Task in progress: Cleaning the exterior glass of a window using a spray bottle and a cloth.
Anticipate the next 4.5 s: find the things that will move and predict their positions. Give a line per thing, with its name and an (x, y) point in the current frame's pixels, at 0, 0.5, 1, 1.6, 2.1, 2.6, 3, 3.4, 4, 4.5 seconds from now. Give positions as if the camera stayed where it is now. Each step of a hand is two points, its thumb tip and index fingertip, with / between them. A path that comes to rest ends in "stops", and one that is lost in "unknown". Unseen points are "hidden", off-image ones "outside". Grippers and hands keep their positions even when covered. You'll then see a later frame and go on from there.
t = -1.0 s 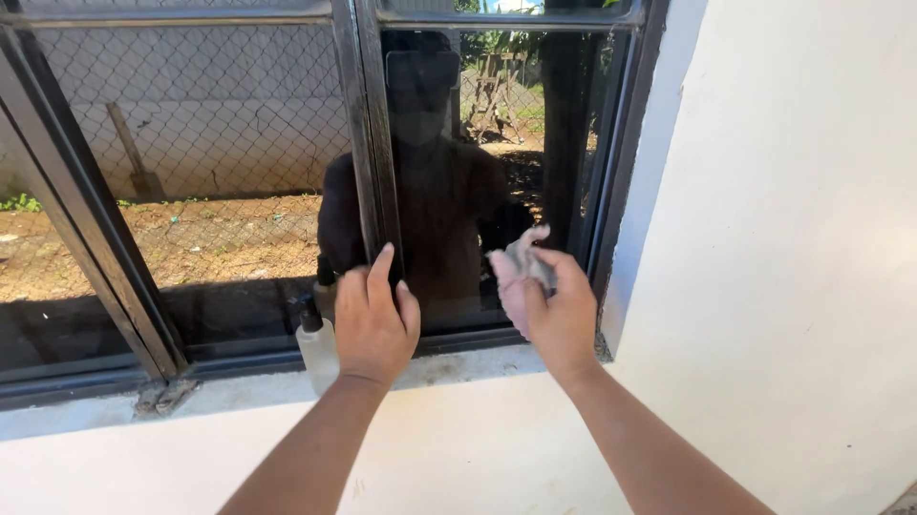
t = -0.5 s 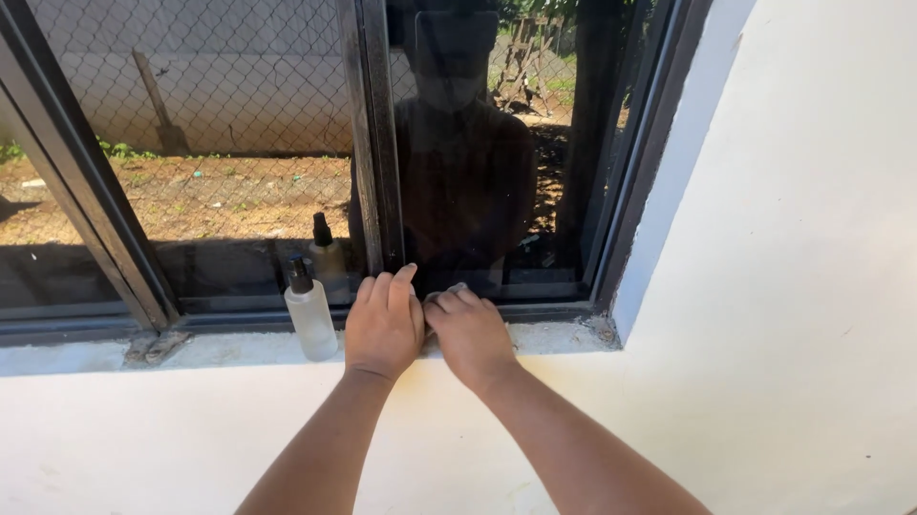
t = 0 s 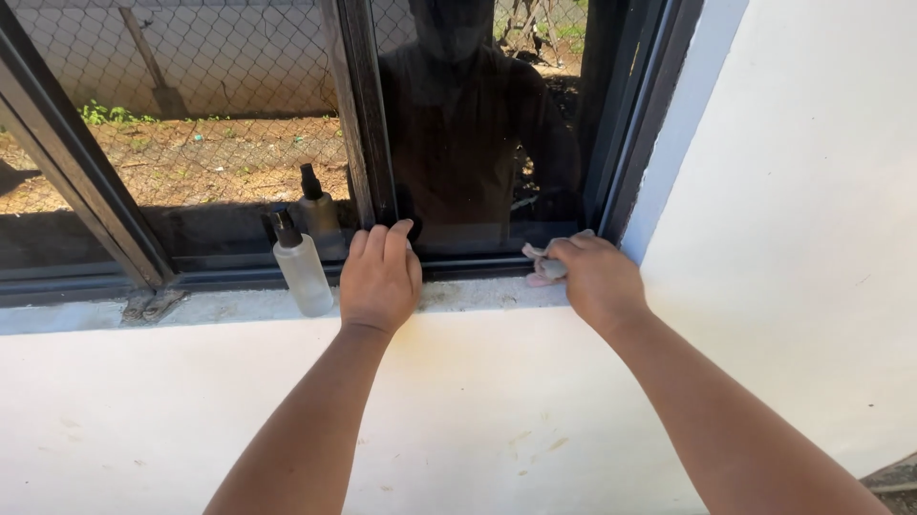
pink and grey cloth: (553, 260) (557, 256) (556, 258) (472, 260) outside (604, 229) (641, 4) (506, 151) (526, 88) (517, 228)
left hand: (406, 248)/(407, 219) (407, 249)/(410, 223) (408, 251)/(410, 226) (406, 247)/(408, 220) (407, 258)/(408, 232) (410, 257)/(410, 232) (413, 259)/(412, 233) (407, 255)/(401, 230) (393, 176)/(405, 155) (318, 123)/(405, 147)
right hand: (576, 273)/(554, 257) (577, 268)/(560, 254) (578, 273)/(561, 255) (495, 270)/(476, 253) (659, 17)/outside (631, 278)/(588, 225) outside (517, 186)/(499, 161) (534, 136)/(512, 80) (537, 263)/(506, 235)

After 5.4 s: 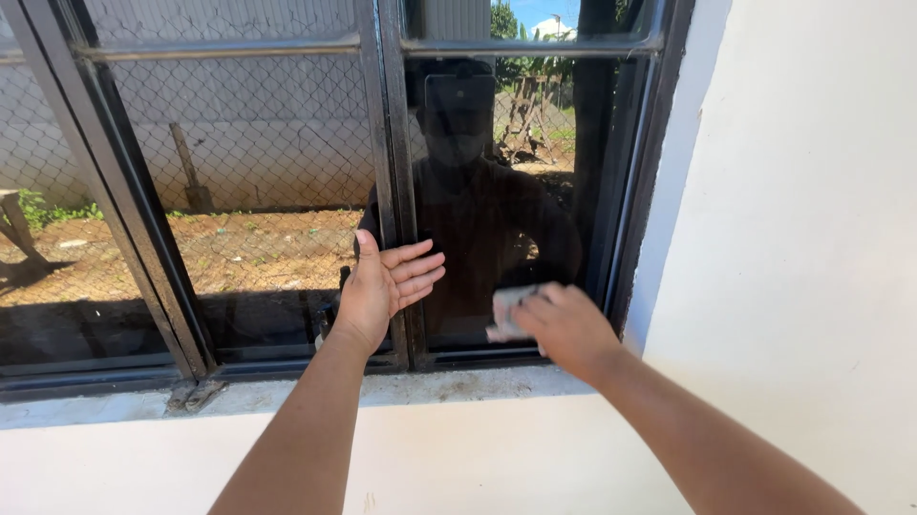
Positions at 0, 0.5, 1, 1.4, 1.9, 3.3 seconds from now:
pink and grey cloth: (513, 312) (459, 233) (432, 350) (427, 365) (453, 364) (453, 364)
left hand: (358, 231)/(429, 245) (387, 241)/(420, 246) (285, 268)/(350, 264) (227, 342)/(315, 321) (128, 421)/(244, 377) (52, 439)/(203, 340)
right hand: (544, 344)/(517, 315) (489, 265)/(459, 227) (452, 358)/(441, 344) (446, 388)/(441, 370) (542, 386)/(549, 362) (743, 384)/(664, 322)

